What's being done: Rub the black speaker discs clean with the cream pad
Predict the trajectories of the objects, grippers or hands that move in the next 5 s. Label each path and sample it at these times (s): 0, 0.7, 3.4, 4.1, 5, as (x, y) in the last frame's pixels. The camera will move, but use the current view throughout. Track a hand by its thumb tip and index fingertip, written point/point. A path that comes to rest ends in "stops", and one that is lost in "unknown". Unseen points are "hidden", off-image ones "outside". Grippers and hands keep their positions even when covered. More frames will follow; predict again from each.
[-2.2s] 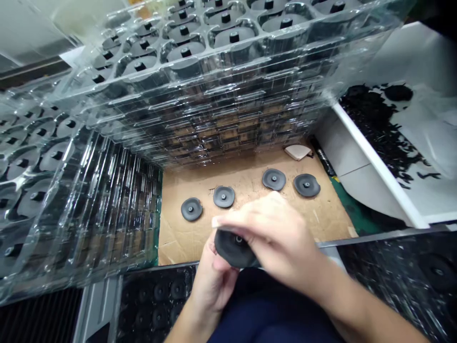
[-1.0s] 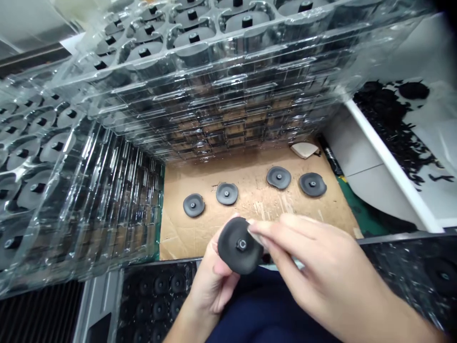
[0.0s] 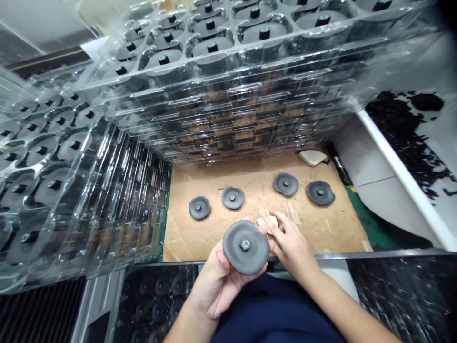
black speaker disc: (246, 247) (254, 243) hidden (241, 235) (256, 264)
cream wedge-shaped pad: (268, 222) (244, 241) (237, 234) (244, 264) hidden
left hand: (226, 250)/(245, 219) (252, 247)/(250, 215) unknown
right hand: (269, 231)/(262, 217) (273, 245)/(255, 228) (264, 243)/(239, 250) (253, 260)/(233, 252) (264, 234)/(237, 243)

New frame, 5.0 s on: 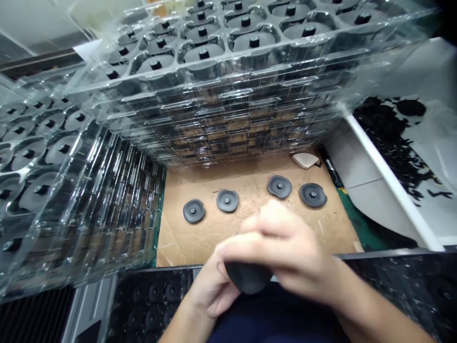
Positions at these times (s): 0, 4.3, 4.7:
black speaker disc: (248, 270) (347, 265) (263, 266)
right hand: (255, 239)/(229, 249) (341, 279)/(320, 241) (258, 292)/(253, 234)

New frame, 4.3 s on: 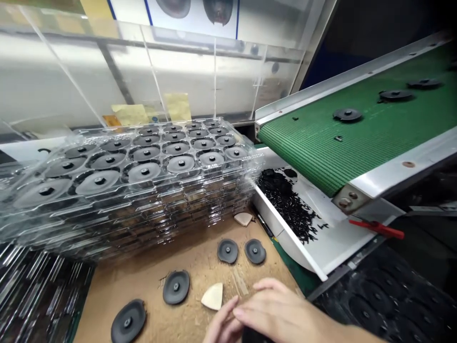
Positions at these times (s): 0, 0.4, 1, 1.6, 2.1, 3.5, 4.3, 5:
black speaker disc: (254, 336) outside outside outside outside outside outside outside
cream wedge-shaped pad: (213, 296) (213, 296) (197, 307) outside (183, 320) (183, 325) outside outside
right hand: outside/(230, 321) outside/(196, 333) (198, 322)/(188, 307) outside (192, 341)/outside outside outside (225, 315)/(221, 327)

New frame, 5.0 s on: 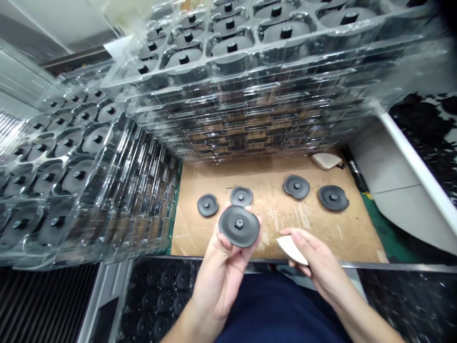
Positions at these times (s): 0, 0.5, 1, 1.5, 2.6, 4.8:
black speaker disc: (239, 227) (248, 245) (265, 256) hidden (258, 227) hidden
cream wedge-shaped pad: (293, 249) (244, 232) (281, 281) (257, 283) (261, 250) (253, 260)
left hand: (225, 228)/(227, 202) (257, 243)/(252, 218) (274, 268)/(264, 226) (277, 271)/(288, 263) (267, 244)/(252, 212) unknown
right hand: (292, 228)/(280, 234) (254, 245)/(238, 245) (283, 275)/(264, 278) (276, 276)/(255, 291) (271, 239)/(251, 232) (281, 263)/(250, 262)

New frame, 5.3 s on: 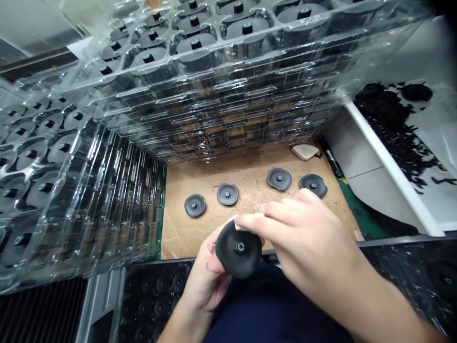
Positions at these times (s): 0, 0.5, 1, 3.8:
black speaker disc: (239, 249) (227, 234) (223, 236) (229, 242)
cream wedge-shaped pad: (242, 225) (227, 217) (274, 229) (213, 214)
left hand: (236, 246)/(242, 219) (225, 242)/(217, 207) (220, 243)/(219, 206) (223, 249)/(231, 220)
right hand: (249, 227)/(226, 233) (242, 230)/(221, 228) (271, 228)/(258, 218) (237, 216)/(214, 226)

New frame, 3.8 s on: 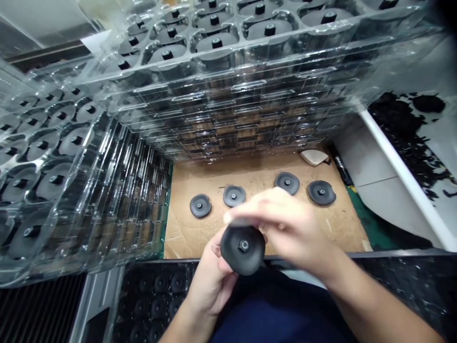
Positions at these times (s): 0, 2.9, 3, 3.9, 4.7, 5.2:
black speaker disc: (243, 247) (253, 258) (250, 254) (235, 234) (236, 245) (236, 250)
cream wedge-shaped pad: (230, 217) (255, 239) (262, 235) (287, 222) (245, 241) (271, 240)
left hand: (239, 254)/(243, 224) (252, 272)/(257, 228) unknown
right hand: (255, 221)/(230, 229) (268, 240)/(242, 250) (264, 251)/(235, 260) (289, 216)/(279, 208) (267, 239)/(241, 244) (270, 234)/(263, 229)

